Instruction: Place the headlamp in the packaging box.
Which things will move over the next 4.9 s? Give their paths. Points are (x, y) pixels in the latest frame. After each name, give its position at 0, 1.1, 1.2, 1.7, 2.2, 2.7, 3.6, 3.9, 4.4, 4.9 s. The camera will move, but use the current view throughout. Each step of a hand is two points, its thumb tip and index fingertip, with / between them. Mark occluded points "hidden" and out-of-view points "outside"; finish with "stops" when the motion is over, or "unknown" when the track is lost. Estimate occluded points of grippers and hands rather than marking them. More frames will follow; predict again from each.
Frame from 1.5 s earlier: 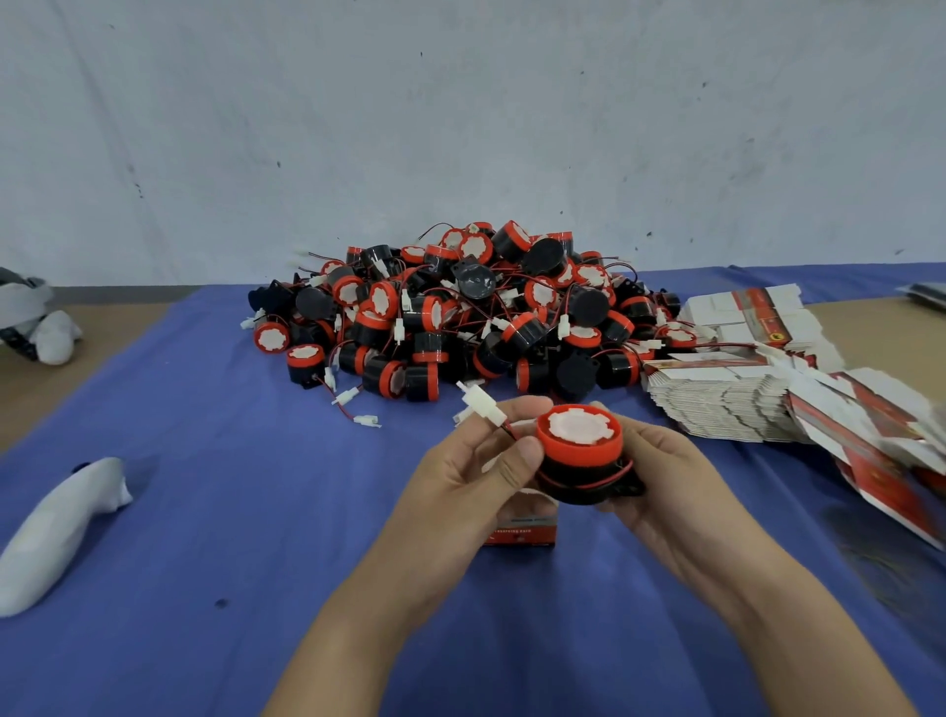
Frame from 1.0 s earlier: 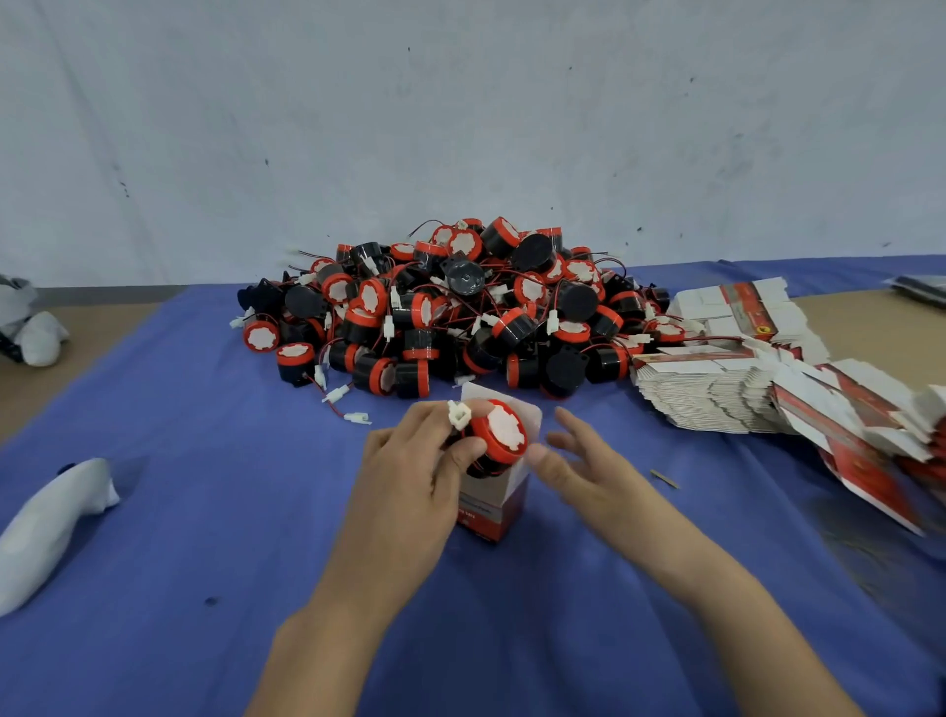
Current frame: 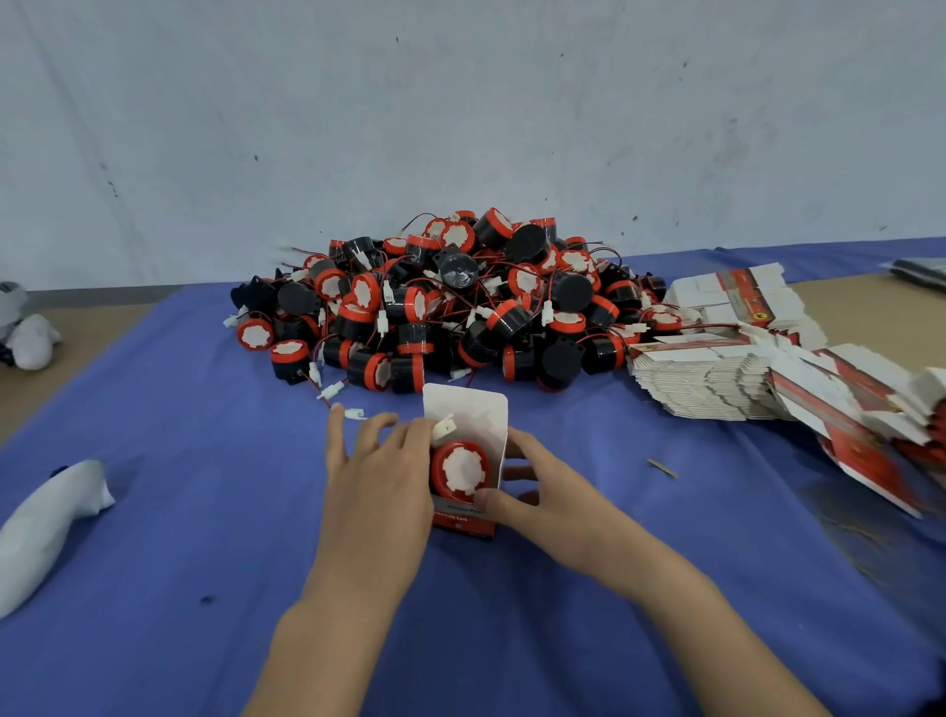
red and white packaging box: (466, 473) (458, 473) (457, 476) (458, 477) (459, 477) (463, 478) (450, 487) (450, 487) (451, 501) (450, 505)
left hand: (399, 493)/(421, 449) (425, 442)/(434, 407) (432, 442)/(442, 413) (423, 444)/(425, 444) (423, 451)/(433, 442) (414, 443)/(420, 454) (431, 445)/(435, 438) (432, 464)/(438, 438) (424, 477)/(447, 457) (403, 470)/(454, 472)
right hand: (470, 490)/(476, 431) (452, 475)/(471, 434) (451, 474)/(467, 437) (454, 474)/(468, 427) (453, 478)/(469, 429) (453, 474)/(466, 432) (451, 471)/(456, 424) (501, 439)/(469, 412) (487, 469)/(475, 455) (476, 491)/(461, 472)

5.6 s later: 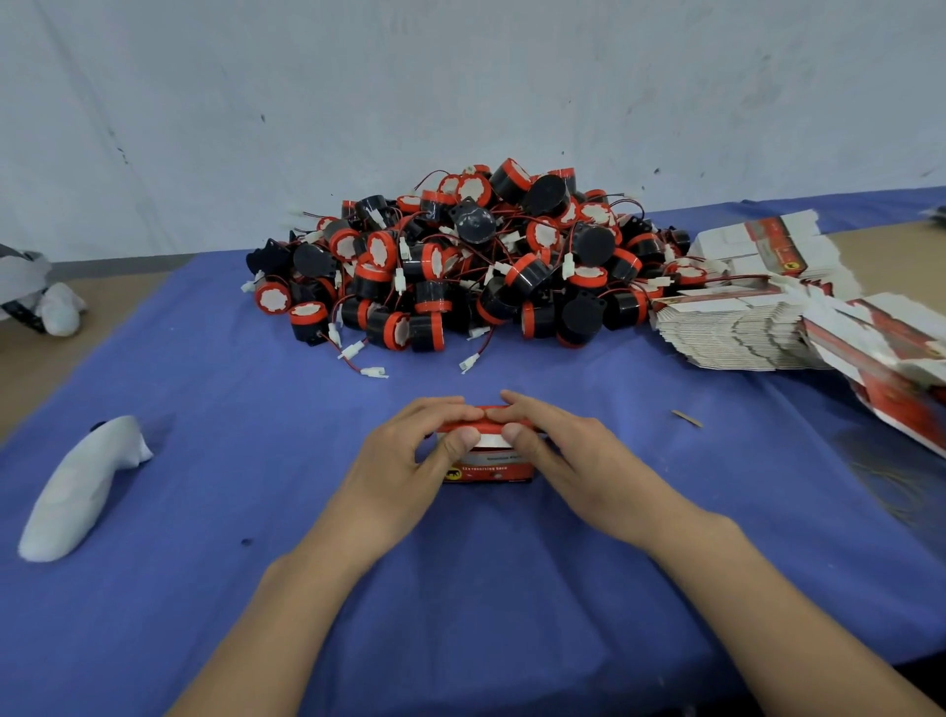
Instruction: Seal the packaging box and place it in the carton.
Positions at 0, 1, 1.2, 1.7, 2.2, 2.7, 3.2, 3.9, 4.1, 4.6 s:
red and white packaging box: (488, 446) (483, 445) (483, 444) (481, 444) (490, 444) (490, 445) (489, 444) (478, 399) (494, 396) (591, 417)
left hand: (475, 429)/(488, 410) (464, 435)/(473, 431) (470, 453)/(464, 405) (460, 454)/(472, 437) (458, 448)/(469, 438) (461, 460)/(465, 445) (462, 463)/(461, 458) (458, 362)/(474, 374) (468, 343)/(480, 382) (552, 398)/(578, 396)
right hand: (507, 428)/(483, 407) (509, 448)/(494, 442) (499, 464)/(495, 444) (501, 461)/(495, 446) (519, 445)/(507, 428) (516, 447)/(498, 442) (513, 447)/(496, 456) (481, 372)/(476, 373) (499, 364)/(495, 372) (618, 350)/(585, 389)

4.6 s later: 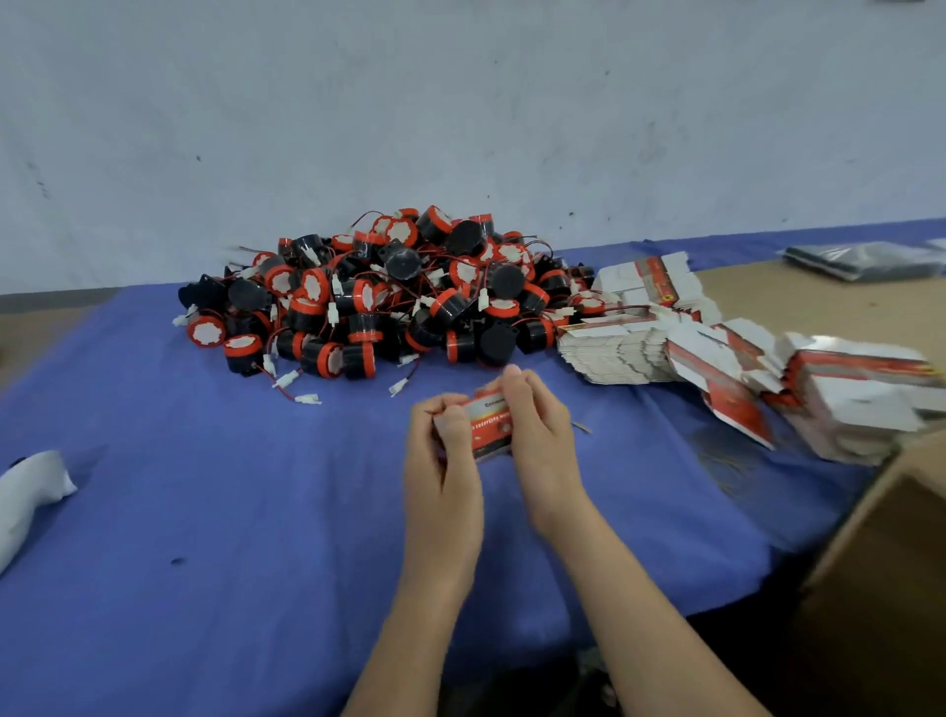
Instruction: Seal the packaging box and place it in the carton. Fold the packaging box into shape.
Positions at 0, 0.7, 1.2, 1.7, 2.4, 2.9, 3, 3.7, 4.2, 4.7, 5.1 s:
red and white packaging box: hidden hidden hidden (612, 322) (608, 327) (579, 288) (545, 294) (400, 375) (392, 392) (380, 403) (384, 406)
right hand: (505, 368)/(481, 400) (836, 450)/(845, 427) (580, 412)/(566, 397) (550, 373)/(548, 352) (609, 357)/(606, 349) (623, 262)/(611, 257) (607, 237)/(595, 230) (476, 336)/(504, 288) (389, 376)/(422, 322) (387, 370)/(385, 337) (398, 392)/(394, 350)

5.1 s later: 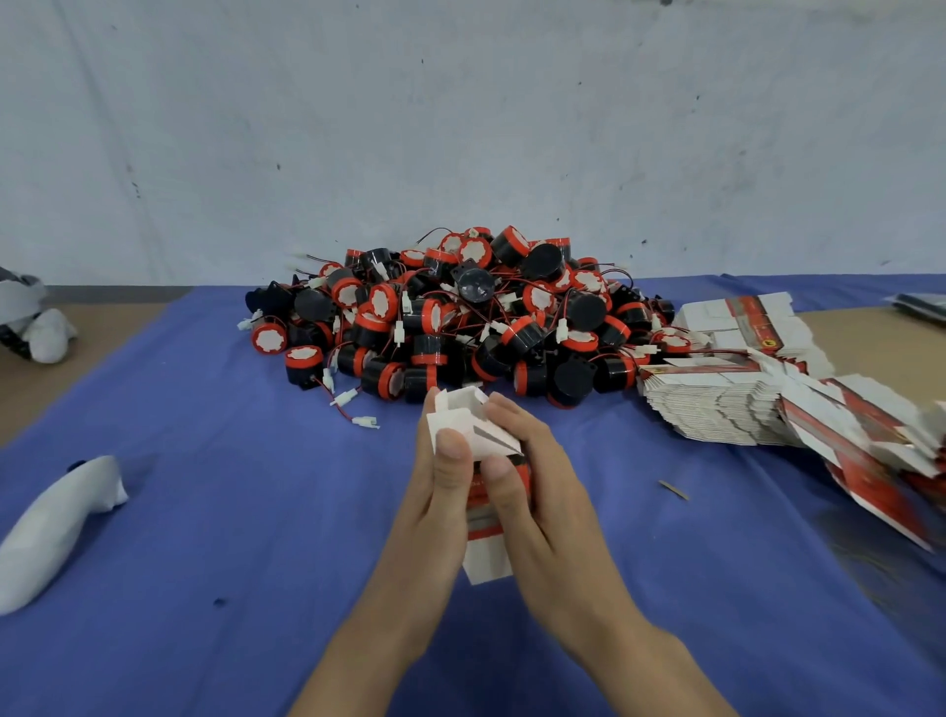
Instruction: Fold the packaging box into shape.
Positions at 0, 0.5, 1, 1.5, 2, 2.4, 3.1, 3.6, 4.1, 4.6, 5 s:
red and white packaging box: (482, 470) (506, 475) (507, 487) (502, 500) (506, 500) (501, 505) (533, 491) (522, 487) (521, 486) (520, 485) (510, 448)
left hand: (459, 447)/(484, 397) (489, 417)/(489, 380) (498, 456)/(504, 441) (484, 464)/(494, 465) (498, 477)/(501, 470) (499, 469)/(506, 484) (508, 435)/(527, 422) (534, 463)/(527, 422) (519, 468)/(542, 425) (523, 466)/(535, 419) (487, 433)/(483, 404)
right hand: (494, 451)/(485, 393) (513, 442)/(493, 450) (522, 472)/(505, 431) (513, 487)/(479, 443) (521, 484)/(491, 453) (510, 479)/(488, 456) (551, 463)/(526, 431) (526, 459)/(517, 408) (529, 465)/(520, 403) (524, 467)/(522, 410) (542, 431)/(530, 380)

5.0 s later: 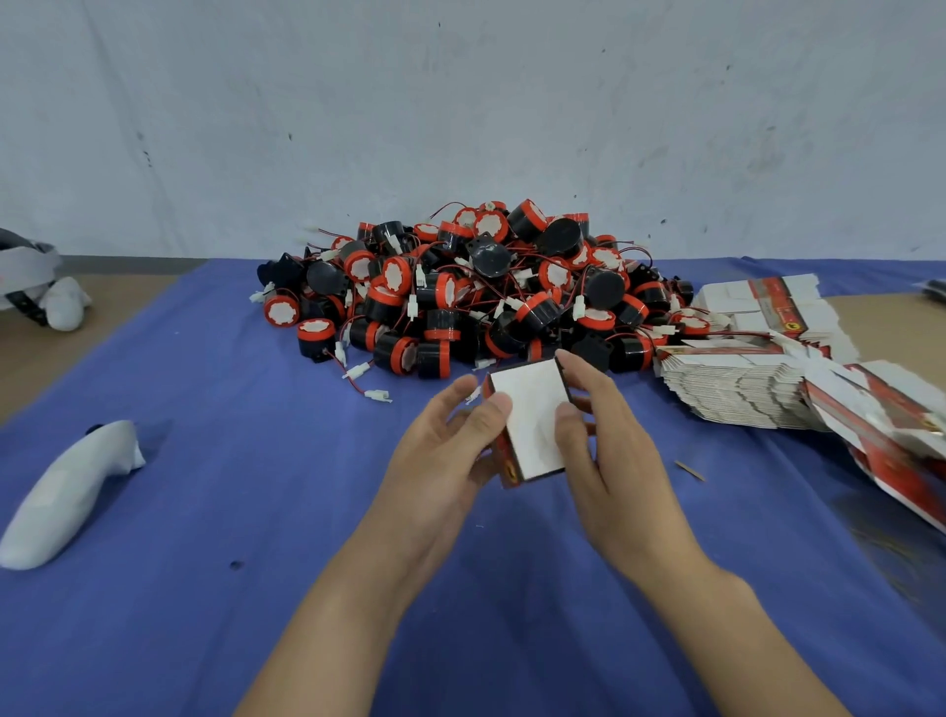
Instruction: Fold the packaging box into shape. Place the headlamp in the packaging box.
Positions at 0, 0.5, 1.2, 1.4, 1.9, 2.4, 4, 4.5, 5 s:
red and white packaging box: (529, 420) (516, 427) (540, 432) (537, 433) (540, 430) (520, 449) (542, 457) stops
red and black headlamp: hidden hidden hidden hidden hidden (439, 350) (481, 302) (562, 368) (574, 391)
left hand: (506, 405)/(500, 377) (516, 406)/(539, 399) (563, 441)/(591, 425) (572, 442)/(602, 435) (554, 440)/(585, 428) (533, 529)/(557, 504) (493, 312)/(475, 314) (546, 351)/(539, 314) (541, 362)/(567, 331)
right hand: (561, 404)/(549, 353) (560, 407)/(541, 360) (578, 400)/(562, 360) (580, 396)/(562, 371) (575, 408)/(555, 383) (579, 392)/(579, 365) (597, 330)/(584, 310) (566, 351)/(577, 296) (539, 395)/(531, 335)

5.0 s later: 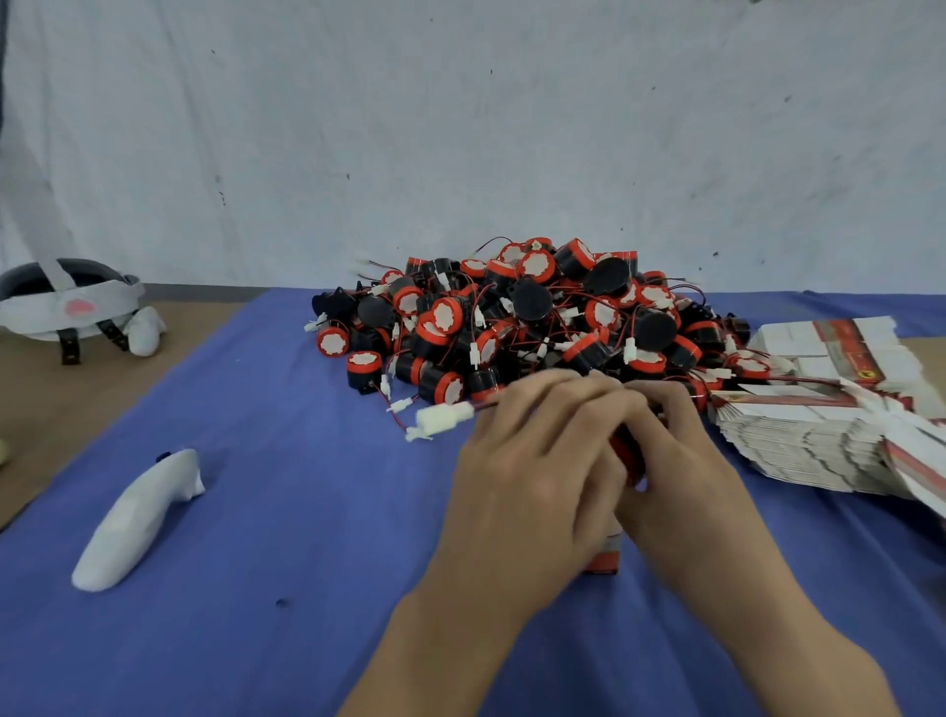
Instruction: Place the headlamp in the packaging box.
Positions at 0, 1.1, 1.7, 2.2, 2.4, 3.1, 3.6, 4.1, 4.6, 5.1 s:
red and white packaging box: (603, 551) (603, 551) (603, 551) (603, 551) (603, 551) (603, 551) (603, 551) (603, 551) (546, 513) (531, 492)
red and black headlamp: (627, 451) (636, 409) (647, 405) (626, 401) (633, 397) (633, 389) (624, 385) (534, 379) (548, 461) (537, 493)
left hand: (595, 425)/(622, 392) (578, 393)/(603, 382) (638, 422)/(613, 379) (613, 417)/(593, 361) (618, 413)/(598, 362) (612, 394)/(597, 361) (594, 388)/(591, 354) (503, 378)/(513, 366) (522, 435)/(537, 427) (484, 485)/(491, 474)
right hand: (591, 455)/(582, 389) (678, 390)/(642, 342) (688, 385)/(664, 346) (649, 395)/(645, 344) (662, 392)/(657, 344) (663, 387)/(666, 344) (658, 390)/(669, 334) (625, 445)/(637, 382) (545, 535)/(566, 442) (513, 531)/(542, 450)

